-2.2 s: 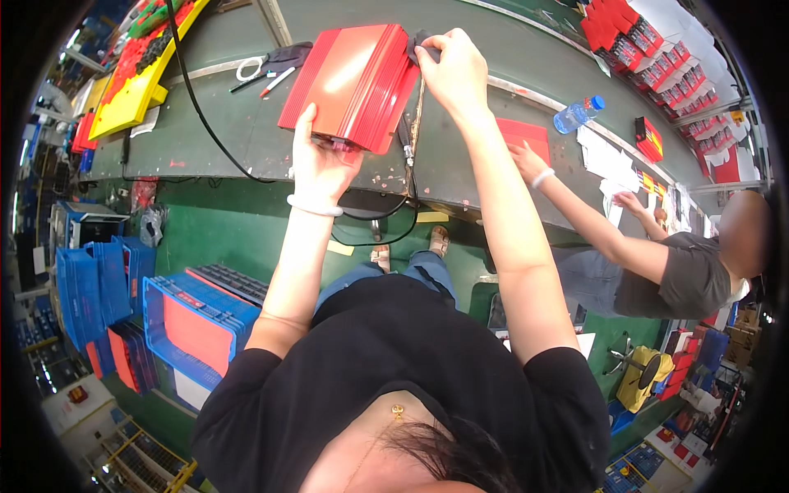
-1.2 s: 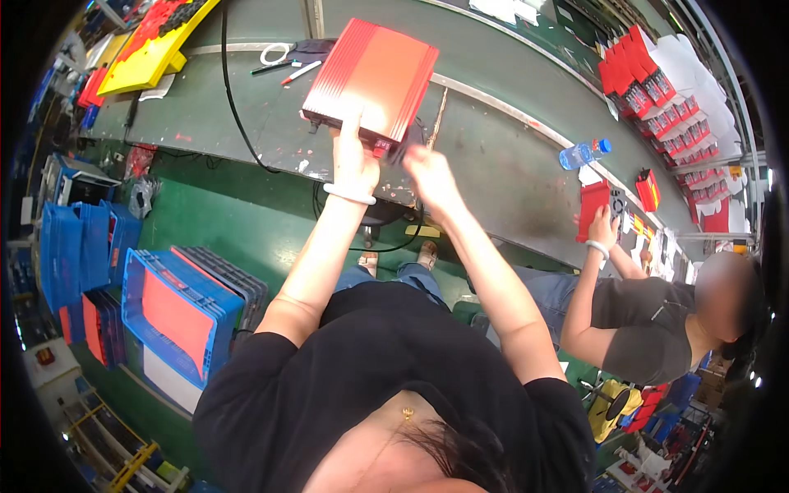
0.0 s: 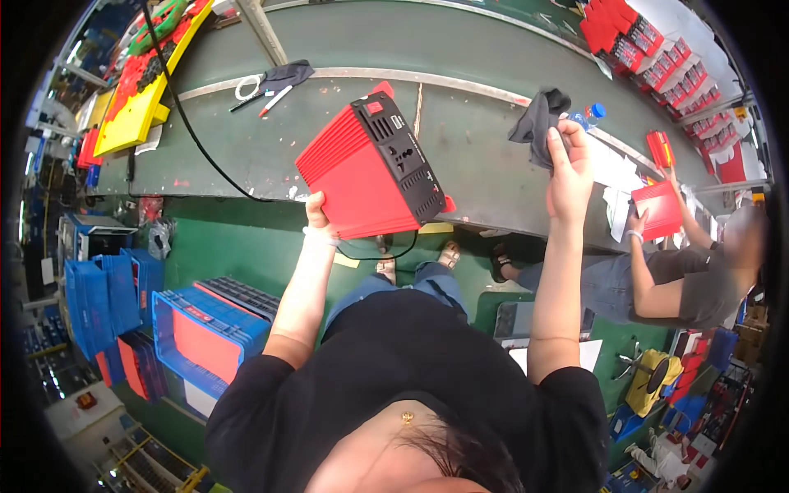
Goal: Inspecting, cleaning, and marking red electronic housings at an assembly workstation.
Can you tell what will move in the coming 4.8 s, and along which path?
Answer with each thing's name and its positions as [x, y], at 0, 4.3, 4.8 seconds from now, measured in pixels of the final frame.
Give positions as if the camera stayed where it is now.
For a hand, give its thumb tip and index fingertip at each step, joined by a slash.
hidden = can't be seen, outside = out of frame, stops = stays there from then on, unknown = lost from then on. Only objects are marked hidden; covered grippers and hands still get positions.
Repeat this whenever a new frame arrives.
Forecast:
large red inverter housing: [370, 166] [538, 160] [542, 185]
left hand: [316, 198]/[342, 167] [520, 118]/[522, 142] [555, 153]/[542, 166]
right hand: [545, 134]/[552, 126] [567, 167]/[547, 162] [570, 195]/[549, 194]

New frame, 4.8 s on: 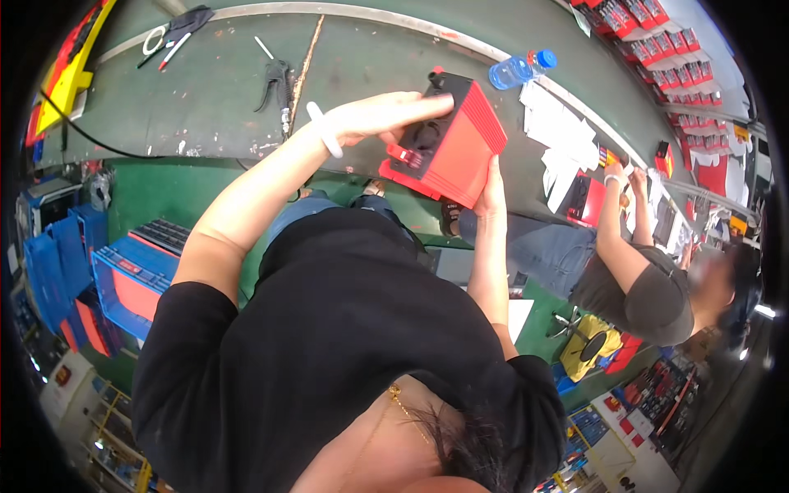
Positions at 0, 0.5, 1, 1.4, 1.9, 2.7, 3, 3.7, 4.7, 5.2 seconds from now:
large red inverter housing: [446, 138] [474, 148] [538, 159] stops
dark gray wiping cloth: hidden [481, 214] [433, 243] hidden hidden hidden hidden hidden [395, 323] hidden
pair of small red ribbed housings: hidden hidden hidden [421, 402] [421, 402] [421, 402] [418, 403] [415, 397] [415, 328] [428, 156]
left hand: [445, 105]/[442, 117] [455, 142]/[448, 129] [477, 150]/[467, 145] [359, 222]/[357, 220] [463, 323]/[468, 313] [443, 390]/[445, 383] [428, 397]/[433, 392] [418, 389]/[419, 386] [412, 286]/[411, 280] [433, 101]/[431, 95]
right hand: [491, 152]/[468, 146] [486, 220]/[477, 221] [443, 224]/[437, 225] [348, 300]/[345, 304] [344, 349]/[337, 347] [403, 398]/[400, 396] [416, 399]/[397, 394] [410, 385]/[391, 383] [410, 301]/[407, 299] [415, 119]/[401, 120]

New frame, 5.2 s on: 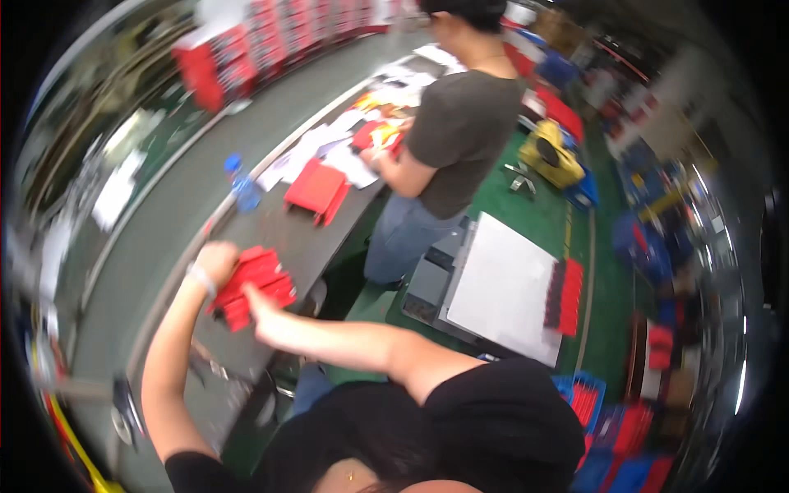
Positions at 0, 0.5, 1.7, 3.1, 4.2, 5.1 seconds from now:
pair of small red ribbed housings: [253, 287] [222, 252] [215, 239] stops
pair of small red ribbed housings: [563, 324] [563, 324] [563, 324] [555, 327] [475, 329] [208, 320]
left hand: [236, 266]/[232, 266] [218, 229]/[222, 228] [404, 279]/[406, 272] [560, 316]/[557, 313] [471, 325]/[463, 324] [199, 296]/[198, 296]
right hand: [244, 284]/[248, 294] [203, 252]/[214, 268] [493, 368]/[490, 366] [560, 324]/[556, 332] [483, 333]/[479, 344] [211, 314]/[209, 318]

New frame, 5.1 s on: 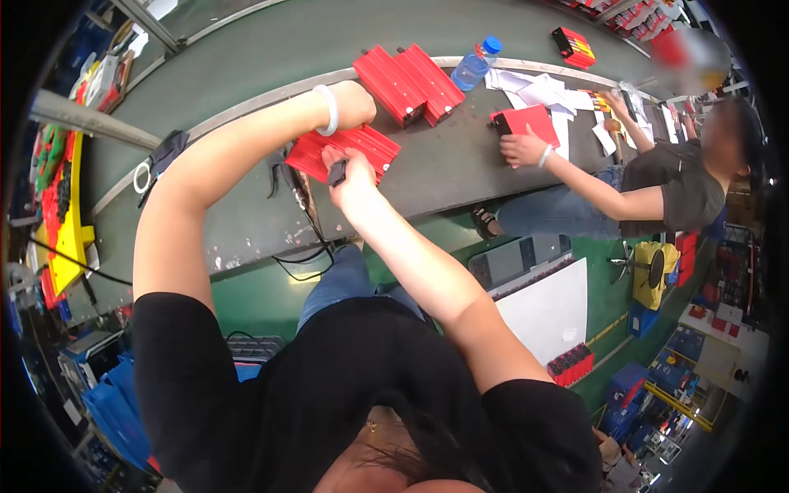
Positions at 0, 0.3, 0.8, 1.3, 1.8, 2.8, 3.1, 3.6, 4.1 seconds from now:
dark gray wiping cloth: [337, 173] [339, 137] [361, 152] [351, 172] [341, 195] [434, 153] hidden hidden hidden
pair of small red ribbed housings: [343, 150] [354, 124] [355, 111] [356, 126] stops
white paint marker with red tip: hidden hidden [157, 174] [171, 180] [327, 165] [457, 78] [454, 77] [452, 85] [449, 87]
left hand: [356, 124]/[354, 122] [366, 97]/[364, 97] [307, 92]/[309, 84] [170, 201]/[166, 198] [303, 209]/[300, 198] [436, 162]/[434, 143] [438, 133]/[440, 120] [436, 144]/[439, 134] [437, 143]/[437, 140]
right hand: [350, 148]/[343, 149] [348, 122]/[346, 120] [352, 124]/[344, 128] [338, 225]/[337, 232] [330, 196]/[326, 171] [441, 90]/[437, 82] [437, 88]/[439, 84] [436, 90]/[441, 92] [434, 90]/[440, 92]

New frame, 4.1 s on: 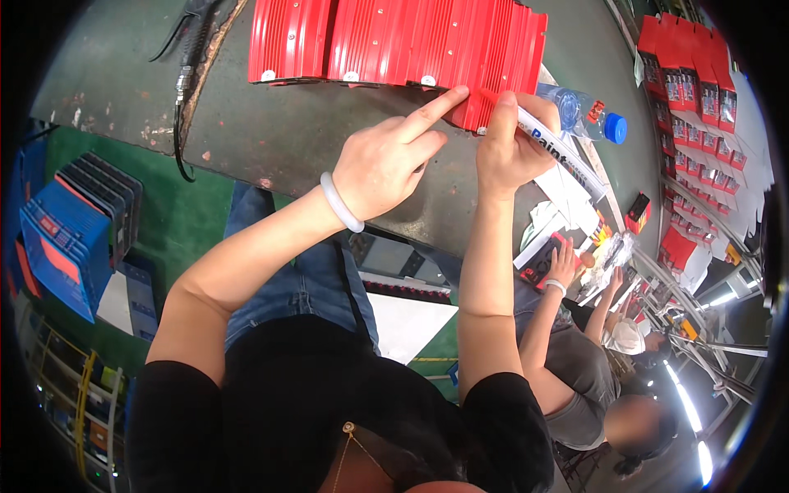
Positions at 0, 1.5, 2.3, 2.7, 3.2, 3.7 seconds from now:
white paint marker with red tip: [551, 148] [553, 148] [534, 148] [554, 155] [537, 148] [600, 197]
left hand: [423, 149]/[428, 148] [405, 158]/[440, 134] [418, 148]/[451, 121] [417, 147]/[452, 119] [417, 147]/[452, 118] [414, 148]/[446, 124]
right hand: [499, 90]/[504, 100] [505, 92]/[509, 101] [498, 90]/[503, 104] [512, 101]/[516, 113] [501, 94]/[507, 104] [583, 153]/[575, 152]

